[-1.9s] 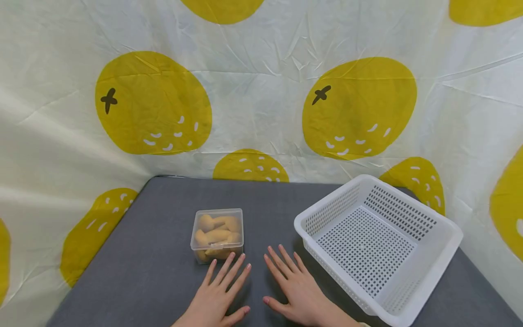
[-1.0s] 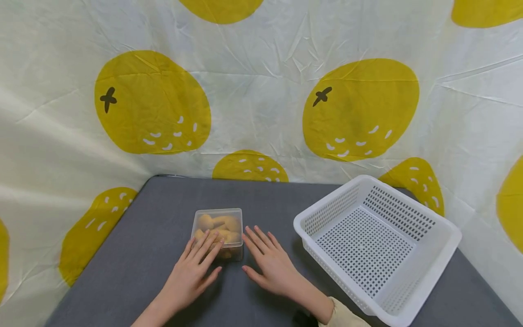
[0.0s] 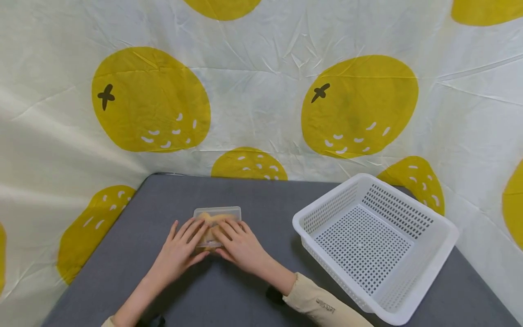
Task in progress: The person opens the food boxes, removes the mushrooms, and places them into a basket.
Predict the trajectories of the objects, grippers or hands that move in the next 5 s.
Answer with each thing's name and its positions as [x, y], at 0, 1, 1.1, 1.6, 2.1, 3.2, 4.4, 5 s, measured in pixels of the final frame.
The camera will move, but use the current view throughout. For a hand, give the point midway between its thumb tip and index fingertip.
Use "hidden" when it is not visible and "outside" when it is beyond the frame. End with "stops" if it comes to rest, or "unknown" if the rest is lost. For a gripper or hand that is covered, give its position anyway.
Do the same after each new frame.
left hand: [212, 240] [213, 238] [213, 238] [213, 237] [212, 237] [199, 238] [201, 235] [206, 235]
right hand: [218, 242] [218, 240] [218, 240] [217, 240] [218, 238] [237, 234] [246, 228] [231, 233]

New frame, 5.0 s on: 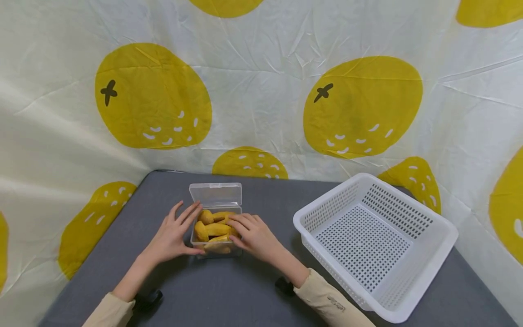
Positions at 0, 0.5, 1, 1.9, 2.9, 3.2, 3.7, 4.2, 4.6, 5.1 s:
yellow mushroom with curved stem: [212, 231] [212, 231] [208, 230] [208, 231] [215, 225] [234, 216] [285, 216] [349, 231] [377, 216] [369, 196]
right hand: [232, 231] [220, 231] [215, 228] [215, 231] [224, 218] [245, 216] [296, 219] [363, 234] [392, 220] [383, 197]

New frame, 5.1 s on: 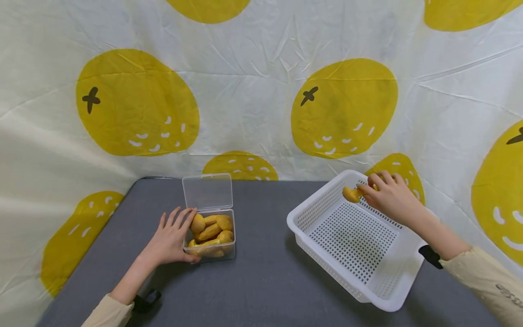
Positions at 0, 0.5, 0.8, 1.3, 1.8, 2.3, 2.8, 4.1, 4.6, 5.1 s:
yellow mushroom with curved stem: [355, 193] [352, 197] [351, 197] [350, 195] [344, 208] stops
right hand: [368, 194] [360, 196] [362, 196] [361, 195] [360, 194] [357, 192] [318, 198] [224, 235] [226, 236] [224, 239]

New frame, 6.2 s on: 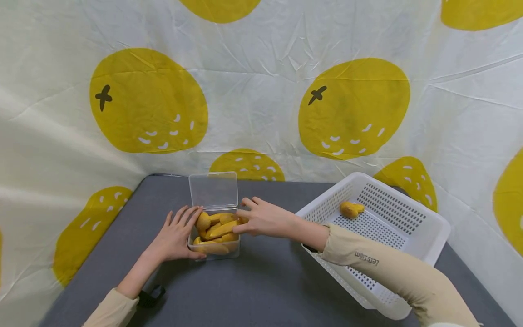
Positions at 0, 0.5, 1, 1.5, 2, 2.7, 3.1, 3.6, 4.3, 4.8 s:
yellow mushroom with tapered stem: [226, 228] [264, 220] [310, 213] [351, 202] [373, 197] [373, 215] stops
right hand: [246, 233] [281, 227] [328, 224] [367, 213] [390, 204] [390, 205] [370, 204] [317, 210] [247, 225] [229, 225]

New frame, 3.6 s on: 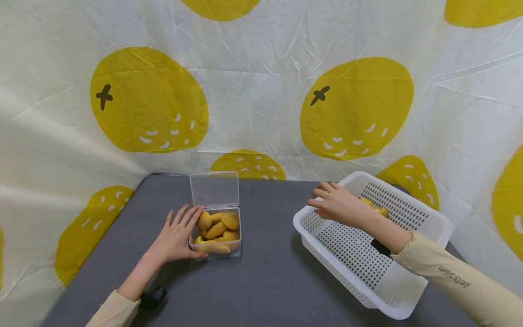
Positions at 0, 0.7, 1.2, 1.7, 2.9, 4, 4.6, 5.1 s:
yellow mushroom with wide cap: [221, 226] [221, 226] [221, 226] [217, 231] [231, 220] [360, 203] [374, 192] [368, 194]
right hand: [319, 210] [248, 225] [230, 224] [229, 226] [244, 223] [371, 213] [386, 199] [379, 200]

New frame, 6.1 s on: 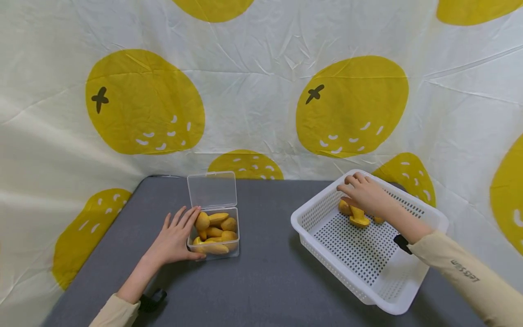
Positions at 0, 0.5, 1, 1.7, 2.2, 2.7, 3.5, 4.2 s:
yellow mushroom with round cap: [208, 220] [208, 220] [208, 220] [204, 220] [204, 222] [204, 228] [215, 221] [268, 215]
right hand: [344, 196] [296, 209] [241, 216] [213, 221] [207, 231] [207, 234] [220, 228] [272, 223]

